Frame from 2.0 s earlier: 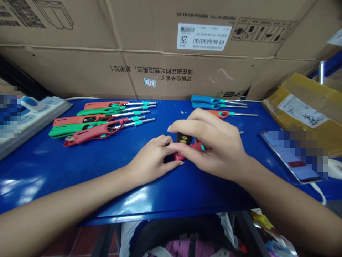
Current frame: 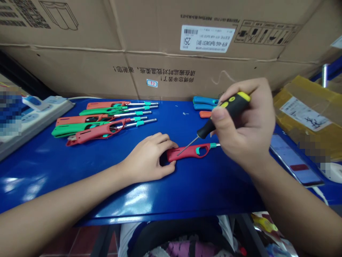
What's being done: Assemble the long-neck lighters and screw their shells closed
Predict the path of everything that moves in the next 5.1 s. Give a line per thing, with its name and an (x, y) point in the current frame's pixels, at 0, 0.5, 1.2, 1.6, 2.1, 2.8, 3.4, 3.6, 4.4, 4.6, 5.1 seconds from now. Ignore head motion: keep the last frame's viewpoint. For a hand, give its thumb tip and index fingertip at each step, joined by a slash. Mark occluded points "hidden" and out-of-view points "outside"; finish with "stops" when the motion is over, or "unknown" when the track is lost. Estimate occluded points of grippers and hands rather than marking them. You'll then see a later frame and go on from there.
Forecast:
black and yellow screwdriver: (220, 118) (202, 130) (204, 131) (222, 123) (222, 123) (223, 123) (218, 124) (222, 125) stops
crimson long-neck lighter: (194, 151) (191, 151) (216, 91) (224, 104) (225, 107) (221, 107) stops
red lighter body with metal neck and wires: (104, 132) (104, 132) (104, 132) (104, 132) (104, 132) (104, 132) (74, 136) (80, 134) (147, 144) (170, 149) (168, 150)
teal plastic trigger: hidden hidden hidden hidden hidden hidden hidden hidden (152, 145) (173, 148) (174, 152)
left hand: (173, 161)/(177, 149) (174, 158)/(170, 151) (185, 100)/(181, 98) (212, 109)/(210, 103) (213, 117)/(211, 110) (201, 116)/(207, 105) (136, 124)/(139, 114) (136, 124)/(136, 127) (145, 152)/(148, 141) (167, 159)/(170, 142) (163, 140)/(167, 131)
right hand: (212, 106)/(217, 101) (204, 134)/(202, 125) (209, 135)/(206, 133) (218, 128)/(221, 121) unknown

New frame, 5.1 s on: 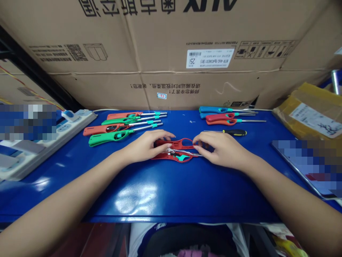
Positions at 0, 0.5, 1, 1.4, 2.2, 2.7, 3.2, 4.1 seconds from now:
red lighter body with metal neck and wires: (177, 156) (183, 155) (183, 154) (184, 155) (185, 157) (185, 156) (184, 154) (188, 152)
red lighter shell cover: (178, 144) (182, 143) (182, 143) (182, 143) (182, 143) (182, 143) (182, 143) (185, 135)
teal plastic trigger: (182, 158) (188, 157) (189, 158) (189, 157) (190, 159) (193, 159) (195, 153) (200, 158)
clear gas tank: (167, 151) (170, 151) (172, 157) (174, 156) (174, 160) (175, 159) (176, 159) (178, 159)
left hand: (172, 146)/(176, 139) (172, 155)/(173, 148) (175, 163)/(175, 157) (176, 161)/(175, 158) (174, 166)/(177, 158) (175, 164)/(180, 155) (173, 164)/(182, 154) (176, 163)/(185, 153)
right hand: (196, 148)/(194, 147) (205, 157)/(202, 157) (200, 150)/(199, 151) (197, 157)/(198, 156) (194, 159)/(189, 158) (196, 160)/(192, 160) (199, 150)/(199, 153) (202, 139)/(206, 143)

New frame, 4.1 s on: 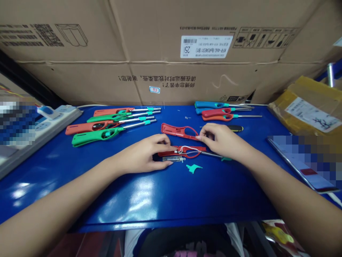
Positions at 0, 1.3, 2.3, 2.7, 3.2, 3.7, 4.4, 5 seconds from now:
red lighter body with metal neck and wires: (183, 151) (182, 149) (183, 147) (184, 147) (181, 141) (183, 168) stops
red lighter shell cover: (180, 132) (179, 141) stops
clear gas tank: (173, 158) (173, 159) (177, 159) (175, 159) (172, 153) (177, 152) stops
left hand: (171, 163)/(180, 152) (173, 165)/(177, 158) (170, 167)/(168, 170) (170, 163)/(174, 159) (169, 155)/(169, 151) (171, 177)/(174, 166) (172, 175)/(173, 165) (172, 177)/(174, 162)
right hand: (198, 137)/(202, 140) (192, 155)/(191, 151) (208, 158)/(213, 163) (208, 156)/(212, 156) (209, 146)/(211, 145) (211, 169)/(213, 168) (210, 167)/(214, 172) (205, 170)/(207, 166)

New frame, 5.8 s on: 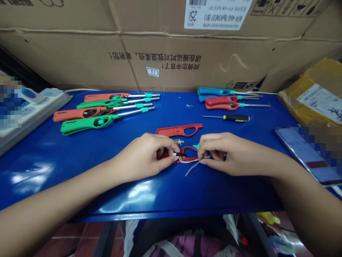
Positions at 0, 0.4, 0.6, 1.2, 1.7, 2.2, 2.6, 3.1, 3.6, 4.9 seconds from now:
teal plastic trigger: (197, 146) (197, 146) (197, 146) (199, 141) (199, 137) (200, 132) (194, 139) (192, 151) (189, 151) (189, 149)
left hand: (177, 159)/(180, 157) (176, 163)/(180, 158) (176, 160)/(181, 156) (177, 156)/(181, 155) (175, 155)/(181, 155) (174, 155)/(183, 152) (176, 153)/(184, 151) (176, 151)/(184, 149) stops
right hand: (205, 162)/(203, 164) (201, 162)/(205, 161) (199, 156)/(199, 152) (206, 142)/(200, 139) (201, 139)/(206, 139) (207, 134)/(206, 136) (205, 143)/(204, 146) (205, 154)/(205, 160) (200, 155)/(199, 160) (202, 153)/(204, 157)

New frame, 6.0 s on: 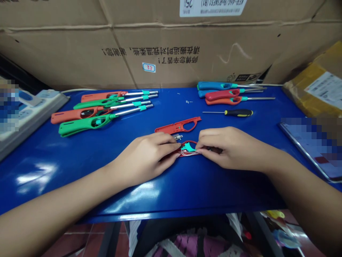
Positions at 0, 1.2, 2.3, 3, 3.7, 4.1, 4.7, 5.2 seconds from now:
left hand: (178, 155)/(182, 149) (178, 155)/(180, 156) (180, 159)/(182, 160) (182, 163)/(181, 156) (177, 155)/(181, 148) (177, 157)/(181, 149) (177, 156)/(181, 150) (177, 156)/(188, 147)
right hand: (200, 150)/(201, 155) (199, 150)/(200, 154) (199, 151)/(199, 155) (197, 152)/(197, 156) (197, 151)/(199, 156) (197, 149)/(201, 154) (197, 151)/(197, 158) (193, 148)/(196, 151)

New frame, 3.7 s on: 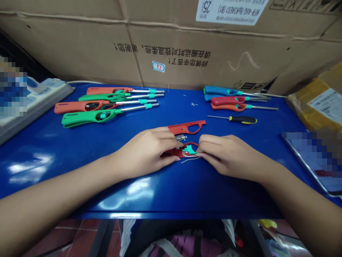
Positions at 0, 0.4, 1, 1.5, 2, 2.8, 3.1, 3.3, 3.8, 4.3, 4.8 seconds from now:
teal plastic trigger: (190, 149) (191, 149) (190, 150) (193, 152) (193, 152) (190, 153) (186, 155) stops
left hand: (181, 156)/(185, 150) (181, 157)/(185, 150) (180, 157)/(185, 152) (181, 157)/(192, 149) (180, 158)/(192, 148) (185, 158)/(192, 141) (186, 160)/(188, 149) (185, 158)/(189, 149) (182, 156)/(190, 143) (182, 156)/(191, 141) (182, 158)/(189, 149)
right hand: (201, 154)/(202, 159) (202, 152)/(205, 157) (202, 153)/(200, 161) (198, 151)/(200, 154) (200, 145)/(204, 150) (204, 155)/(206, 150) (200, 160)/(199, 150) (196, 157)/(193, 152) (192, 157)/(190, 147) (188, 155)/(186, 156) (189, 154)/(187, 158)

